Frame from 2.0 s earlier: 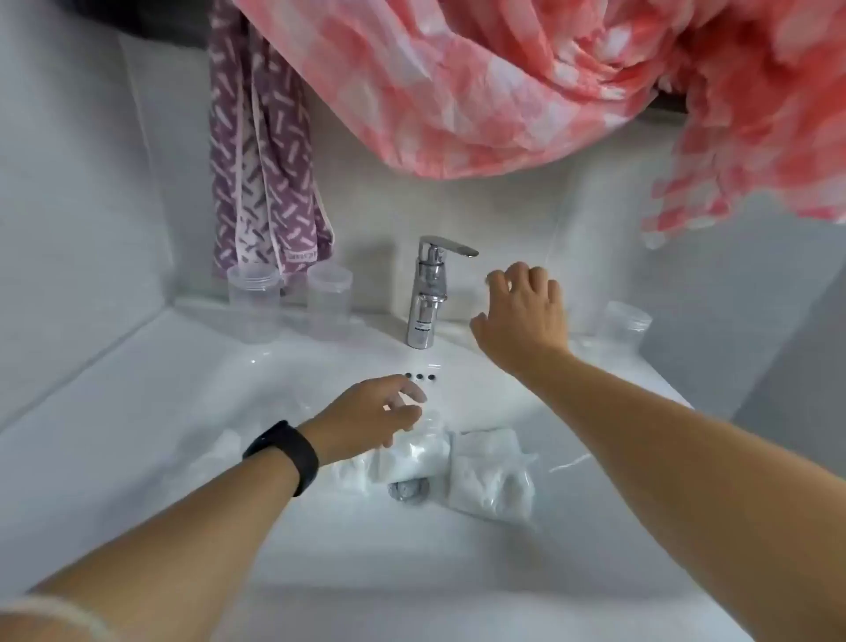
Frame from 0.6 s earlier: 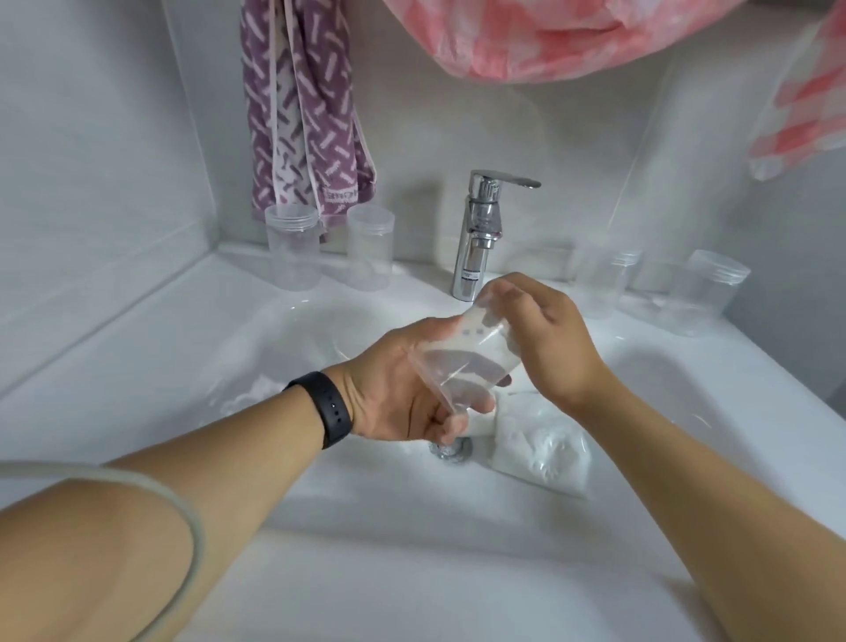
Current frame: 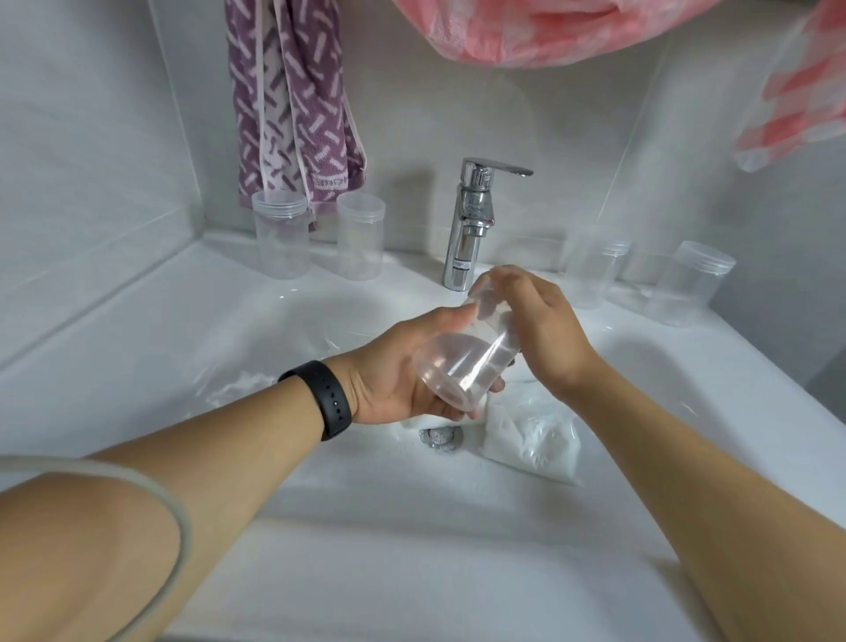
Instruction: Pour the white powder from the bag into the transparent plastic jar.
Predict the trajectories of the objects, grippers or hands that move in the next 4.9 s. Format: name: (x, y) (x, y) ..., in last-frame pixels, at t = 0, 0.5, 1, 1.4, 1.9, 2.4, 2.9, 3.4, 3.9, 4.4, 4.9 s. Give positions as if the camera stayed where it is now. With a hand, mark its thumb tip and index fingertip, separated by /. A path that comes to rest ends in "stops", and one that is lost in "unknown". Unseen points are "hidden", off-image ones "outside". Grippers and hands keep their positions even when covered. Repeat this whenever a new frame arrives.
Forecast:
small transparent plastic jar: (468, 356) (456, 393) (449, 403) (436, 400) (422, 349) (414, 329) (405, 318) (452, 413) (447, 406) hidden hidden
clear round jar lid: (494, 300) (578, 279) (631, 308) (668, 328) stops
zip bag of white powder: (443, 416) (443, 416) (443, 416) (443, 416) (448, 403) (443, 413) (449, 406) (560, 349) (557, 363) (528, 447) (528, 437)
left hand: (478, 317)/(505, 366) (476, 398)/(460, 346) (468, 413)/(459, 357) (457, 382)/(435, 347) (447, 323)/(414, 309) (438, 305)/(401, 281) (430, 307)/(391, 275) (458, 424)/(462, 368) (448, 422)/(456, 361) (484, 376)/(506, 359) (499, 396)/(506, 376)
right hand: (497, 269)/(475, 302) (539, 274)/(577, 266) (653, 327)/(665, 340) (557, 302)/(564, 301) (446, 388)/(451, 374) (445, 402)/(439, 384) (467, 384)/(473, 387) (555, 290)/(570, 303) (551, 306)/(579, 311) (529, 405)/(531, 419) (520, 391)/(527, 403)

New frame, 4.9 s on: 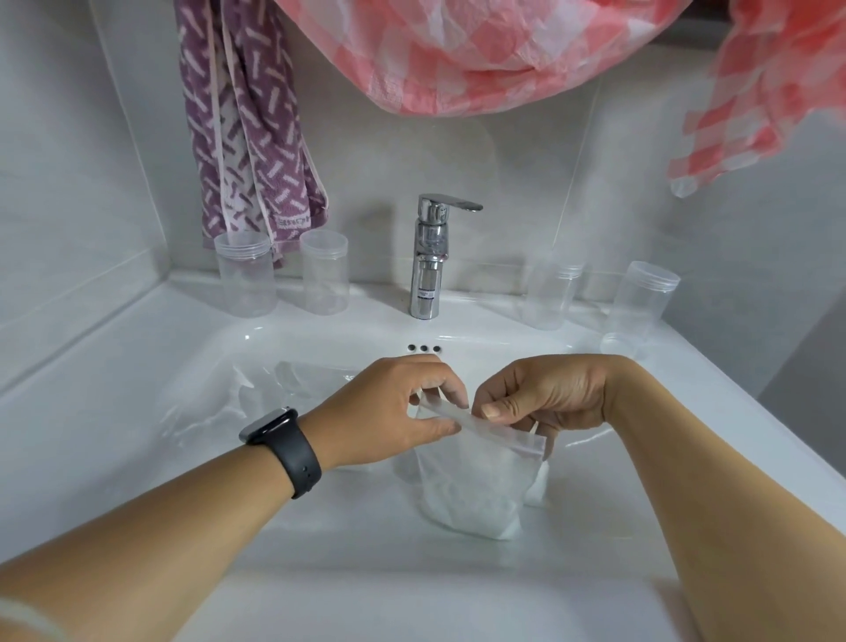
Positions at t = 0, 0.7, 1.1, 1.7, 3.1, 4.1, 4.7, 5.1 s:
zip bag of white powder: (477, 470) (479, 474) (480, 477) (517, 402) (498, 283) (474, 325) (476, 353) (470, 352)
left hand: (459, 427)/(465, 406) (460, 428)/(464, 419) (460, 422)/(460, 421) (489, 399)/(461, 311) (452, 275)/(416, 239) (415, 311)/(422, 342) (419, 348)/(422, 370) (414, 333)/(421, 361)
right hand: (479, 420)/(486, 432) (479, 424)/(478, 434) (481, 433)/(488, 442) (510, 319)/(540, 334) (536, 289)/(505, 301) (516, 300)/(509, 318) (521, 313)/(522, 331) (514, 309)/(519, 325)

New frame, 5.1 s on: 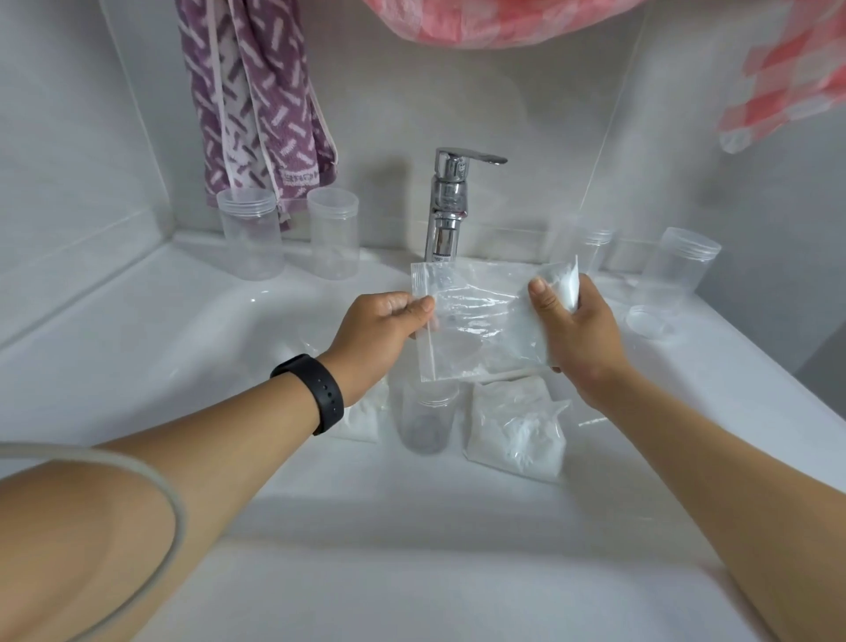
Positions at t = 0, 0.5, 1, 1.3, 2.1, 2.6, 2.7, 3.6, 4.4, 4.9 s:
left hand: (428, 298)/(435, 328) (424, 301)/(432, 332) (422, 302)/(429, 332) (422, 302)/(432, 334) (421, 308)/(430, 340) (420, 308)/(426, 340) (420, 308)/(425, 341) (416, 316)/(426, 344) stops
right hand: (537, 274)/(542, 293) (537, 272)/(545, 286) (533, 270)/(545, 287) (530, 270)/(546, 290) (525, 269)/(552, 291) (524, 270)/(554, 294) (524, 270)/(552, 293) (518, 270)/(554, 295) (538, 265)/(560, 302) (534, 265)/(551, 301)

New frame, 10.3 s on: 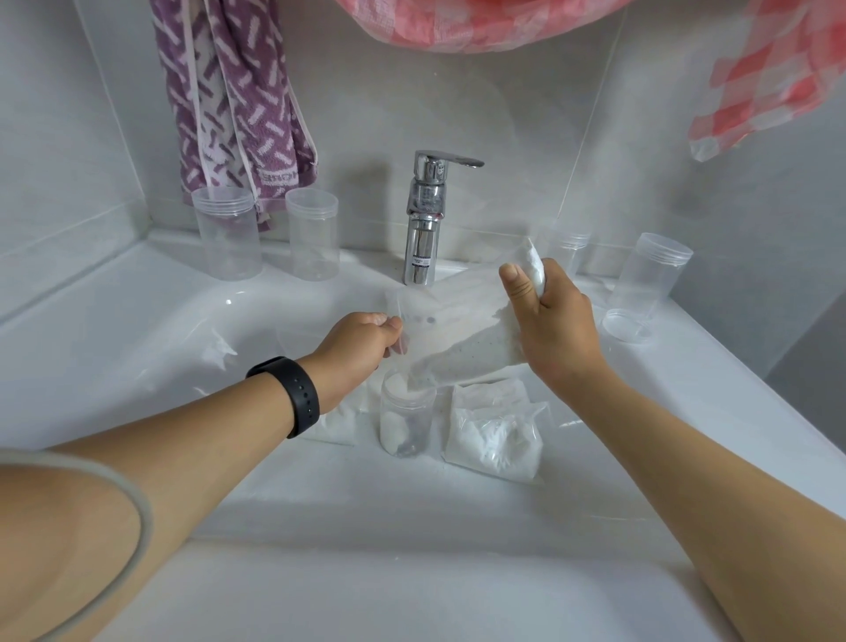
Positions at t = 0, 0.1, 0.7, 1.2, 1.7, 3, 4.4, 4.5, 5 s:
left hand: (392, 319)/(397, 351) (393, 318)/(398, 349) (394, 318)/(399, 349) (395, 319)/(400, 347) (396, 319)/(402, 348) (397, 321)/(402, 354) (391, 318)/(404, 333) stops
right hand: (506, 263)/(538, 302) (506, 263)/(536, 303) (506, 263)/(533, 303) (504, 262)/(537, 304) (504, 261)/(539, 302) (503, 261)/(533, 302) (498, 268)/(513, 301) (496, 267)/(513, 301) (490, 268)/(523, 304)

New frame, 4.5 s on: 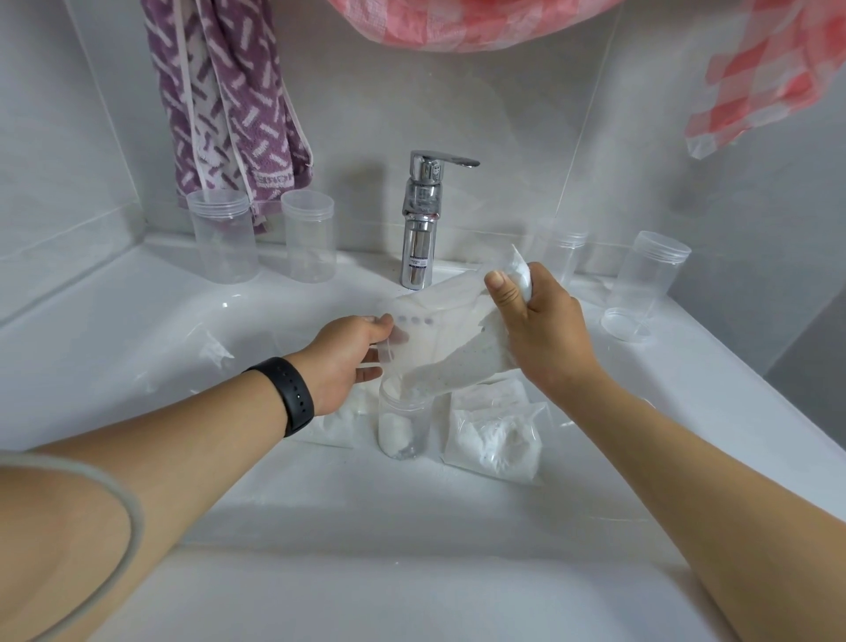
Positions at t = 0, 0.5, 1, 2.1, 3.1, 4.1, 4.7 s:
right hand: (493, 267)/(511, 301) (487, 269)/(522, 304) (487, 264)/(508, 296) (491, 261)/(514, 295) (498, 257)/(517, 297) (502, 255)/(518, 297) (505, 252)/(525, 298)

